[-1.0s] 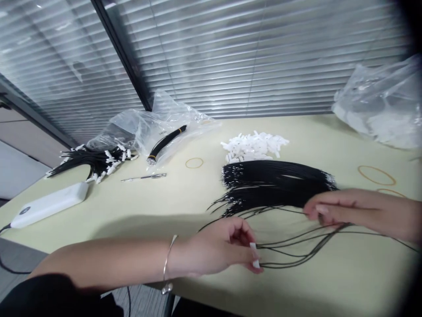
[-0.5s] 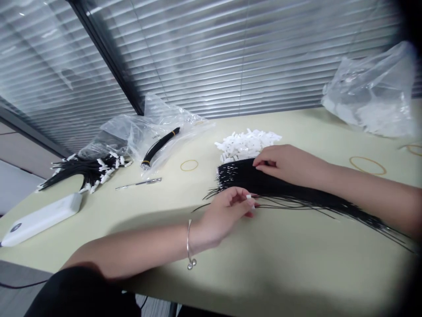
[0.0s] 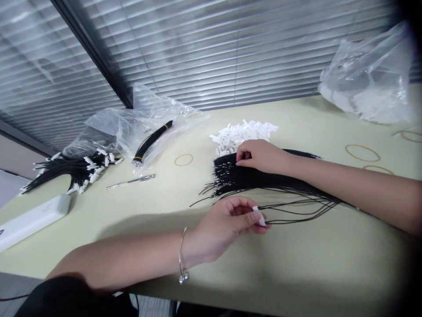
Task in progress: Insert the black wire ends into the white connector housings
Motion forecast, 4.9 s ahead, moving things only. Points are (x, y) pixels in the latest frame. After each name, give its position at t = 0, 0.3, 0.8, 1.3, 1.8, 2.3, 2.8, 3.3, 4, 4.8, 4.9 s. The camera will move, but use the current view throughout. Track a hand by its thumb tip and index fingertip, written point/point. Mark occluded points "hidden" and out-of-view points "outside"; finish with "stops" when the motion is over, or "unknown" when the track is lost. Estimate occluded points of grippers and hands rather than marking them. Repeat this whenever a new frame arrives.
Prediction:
white connector housing with black wires: (259, 216) (260, 214) (261, 215) (260, 214) (256, 206) (257, 206) (257, 205) (257, 205) (260, 224) (205, 179) (202, 193)
black wire: hidden (238, 148) (248, 156) (249, 153) (275, 210) (271, 209) (272, 205) (268, 209) hidden hidden hidden
left hand: (270, 215)/(259, 212) (270, 212)/(261, 210) (274, 213)/(260, 211) (272, 211)/(259, 209) (266, 204)/(254, 201) (264, 202)/(255, 199) (263, 202)/(255, 199) (264, 203)/(254, 201) (263, 224)/(280, 223) (217, 168)/(237, 179) (233, 180)/(240, 182)
right hand: (238, 163)/(240, 163) (240, 153)/(241, 152) (242, 160)/(240, 160) (245, 154)/(247, 156) (279, 212)/(284, 222) (275, 205)/(279, 215) (276, 202)/(282, 212) (274, 205)/(277, 213) (293, 248)/(285, 246) (361, 168)/(344, 169) (339, 169)/(329, 173)

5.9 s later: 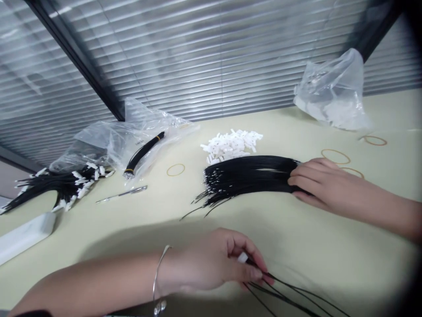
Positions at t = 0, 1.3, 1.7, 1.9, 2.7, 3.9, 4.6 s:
white connector housing with black wires: (243, 258) (239, 239) (239, 239) (239, 239) (231, 239) (224, 205) (224, 205)
small bunch of black wires: hidden hidden hidden hidden (220, 162) (257, 218) (252, 211)
left hand: (272, 277)/(265, 271) (254, 251)/(255, 243) (252, 250)/(254, 246) (253, 251)/(256, 248) (233, 242)/(244, 246) (231, 205)/(228, 199) (231, 207)/(228, 200)
right hand: (294, 192)/(288, 191) (224, 169)/(218, 173) (210, 172)/(210, 174) (211, 169)/(209, 173) (212, 165)/(213, 167) (244, 224)/(252, 235) (241, 216)/(246, 224)

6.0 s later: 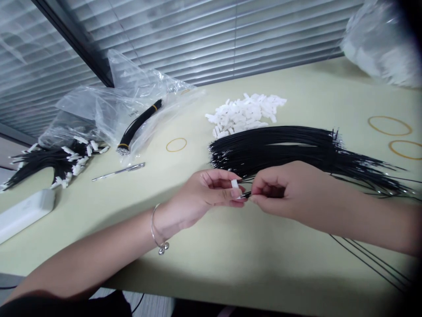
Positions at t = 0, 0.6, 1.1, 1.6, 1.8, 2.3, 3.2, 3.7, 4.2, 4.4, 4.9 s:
white connector housing with black wires: (235, 188) (236, 187) (236, 186) (236, 186) (238, 188) (239, 190) (241, 193) (241, 194) (244, 199) (243, 195) (243, 195)
small bunch of black wires: (269, 193) (269, 195) (267, 192) (269, 193) (269, 195) (269, 199) (272, 195) (271, 196) (272, 204) (274, 198) (274, 199)
left hand: (247, 194)/(239, 181) (247, 194)/(238, 180) (246, 192)/(237, 180) (245, 191)/(238, 180) (247, 195)/(239, 183) (248, 199)/(241, 185) (249, 199)/(240, 186) (251, 204)/(242, 189) (255, 214)/(245, 195) (254, 204)/(243, 190) (254, 204)/(243, 190)
right hand: (255, 200)/(260, 207) (257, 196)/(259, 207) (249, 196)/(256, 207) (255, 195)/(266, 210) (257, 198)/(266, 212) (258, 200)/(266, 213) (257, 202)/(262, 210) (255, 203)/(262, 212) (255, 207)/(261, 219) (257, 202)/(261, 213) (256, 205)/(263, 216)

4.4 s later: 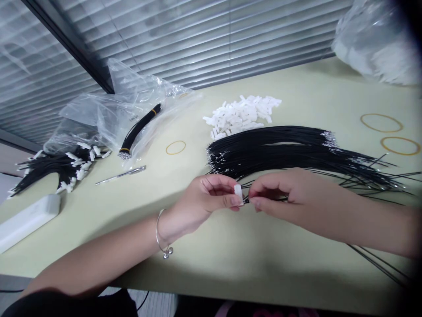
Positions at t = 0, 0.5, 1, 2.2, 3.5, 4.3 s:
left hand: (248, 202)/(239, 189) (248, 202)/(239, 190) (242, 194)/(237, 185) stops
right hand: (253, 200)/(257, 211) (252, 204)/(259, 213) (252, 200)/(260, 211) (257, 205)/(265, 217) (255, 194)/(258, 205) (266, 192)/(262, 205)

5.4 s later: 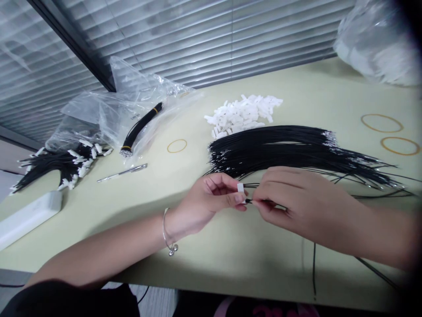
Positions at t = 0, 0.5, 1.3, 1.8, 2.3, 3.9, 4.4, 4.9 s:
white connector housing with black wires: (241, 192) (240, 185) (244, 195) (242, 193) (242, 192) hidden (203, 191) (257, 214)
small bunch of black wires: (273, 205) (277, 202) (283, 196) (283, 198) (280, 202) hidden hidden hidden

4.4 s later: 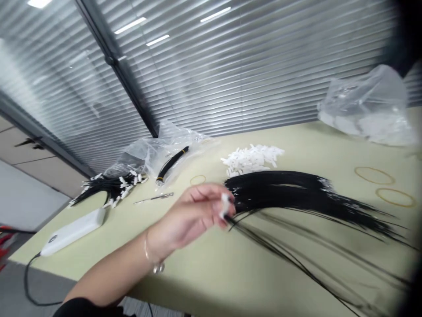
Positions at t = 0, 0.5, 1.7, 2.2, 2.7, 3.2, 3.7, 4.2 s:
white connector housing with black wires: (225, 207) (263, 241) (261, 242) (262, 241) (252, 224) (255, 224) stops
small bunch of black wires: hidden hidden hidden (234, 177) (281, 228) (282, 224) stops
left hand: (231, 207)/(234, 200) (271, 240)/(263, 238) (269, 240)/(264, 239) (269, 241)/(265, 240) (260, 221)/(253, 221) (262, 225)/(256, 223) stops

